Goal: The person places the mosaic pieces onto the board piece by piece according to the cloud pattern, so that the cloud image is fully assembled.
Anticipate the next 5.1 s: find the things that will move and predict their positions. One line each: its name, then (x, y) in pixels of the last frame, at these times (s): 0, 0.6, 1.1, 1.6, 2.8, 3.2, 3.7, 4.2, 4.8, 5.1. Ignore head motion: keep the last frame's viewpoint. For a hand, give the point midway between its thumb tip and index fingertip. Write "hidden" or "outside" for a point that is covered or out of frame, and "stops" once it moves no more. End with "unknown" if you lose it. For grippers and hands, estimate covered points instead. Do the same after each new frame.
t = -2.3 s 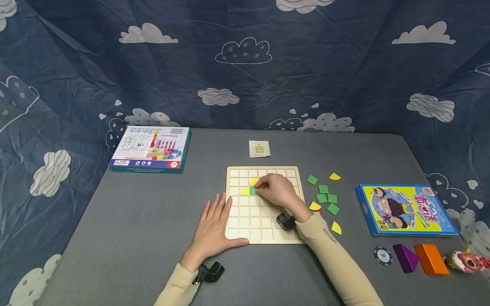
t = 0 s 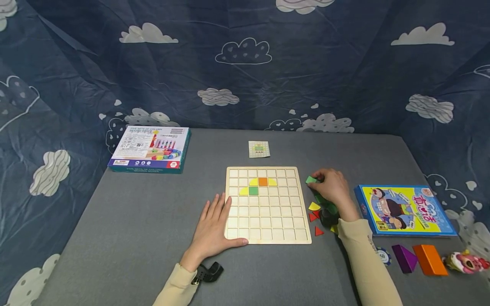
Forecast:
green square tile: (311, 180) (309, 183) (295, 185) (274, 190) (263, 191) stops
right hand: (317, 180) (316, 183) (303, 185) (281, 189) (271, 188) (271, 188) (272, 188) (275, 190) (313, 179) (327, 182)

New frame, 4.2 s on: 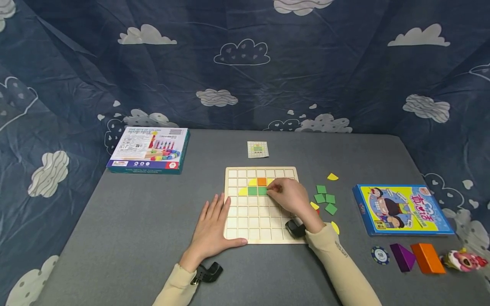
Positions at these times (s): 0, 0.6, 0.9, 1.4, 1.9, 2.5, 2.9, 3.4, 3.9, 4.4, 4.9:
green square tile: (321, 189) (321, 189) (321, 189) (320, 189) (320, 186) (309, 183) (294, 181) (277, 187) (272, 190) stops
right hand: (274, 190) (312, 179) (326, 182) (327, 188) (327, 188) (317, 183) (302, 182) (285, 186) (280, 188) stops

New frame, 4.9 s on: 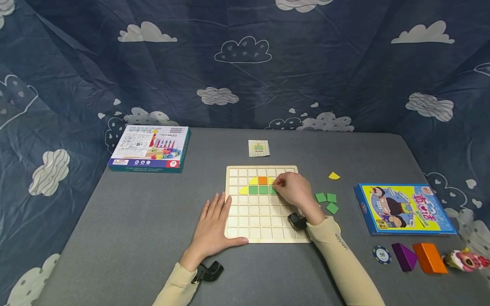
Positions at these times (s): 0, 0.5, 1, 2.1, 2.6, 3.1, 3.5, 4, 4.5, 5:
yellow quarter-circle tile: hidden hidden (336, 227) hidden (335, 224) (335, 223) (326, 214) (300, 197) (287, 188) (283, 189)
right hand: (280, 187) (284, 187) (313, 191) (333, 218) (338, 225) (337, 223) (329, 212) (305, 199) (292, 189) (289, 189)

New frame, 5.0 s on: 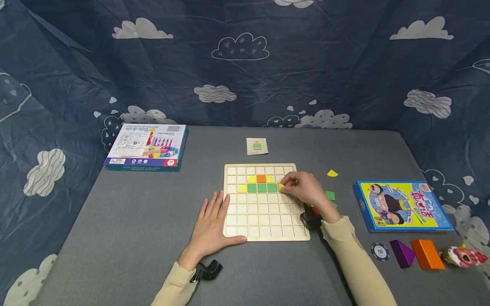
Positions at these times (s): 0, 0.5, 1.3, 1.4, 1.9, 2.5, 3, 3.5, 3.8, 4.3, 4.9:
yellow quarter-circle tile: (312, 204) (312, 204) (312, 204) (312, 204) (312, 204) (312, 202) (311, 202) (310, 202) (309, 199) (287, 201) (256, 193)
right hand: (287, 187) (287, 186) (291, 189) (291, 190) (309, 194) (317, 201) (317, 202) (316, 202) (313, 199) (294, 201) (263, 195)

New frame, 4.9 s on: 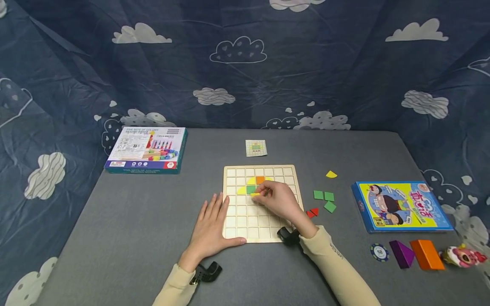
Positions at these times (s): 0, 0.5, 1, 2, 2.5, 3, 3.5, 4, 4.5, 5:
yellow quarter-circle tile: (255, 195) (242, 197) stops
right hand: (263, 196) (251, 197) (250, 198) (251, 200) (269, 198) (307, 193) (322, 193) (323, 194) (321, 196) (314, 194)

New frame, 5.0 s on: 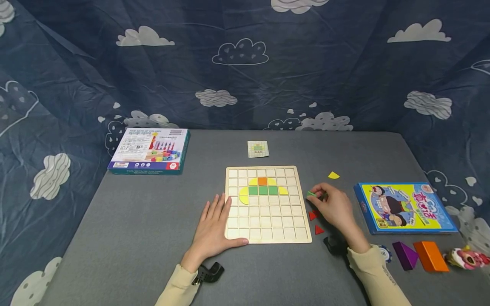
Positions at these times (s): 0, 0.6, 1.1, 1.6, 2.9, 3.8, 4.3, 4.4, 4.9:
green square tile: (311, 195) (276, 194) (258, 198) (253, 200) stops
right hand: (316, 195) (282, 196) (265, 197) (260, 198) (271, 198) (332, 190) (335, 195) stops

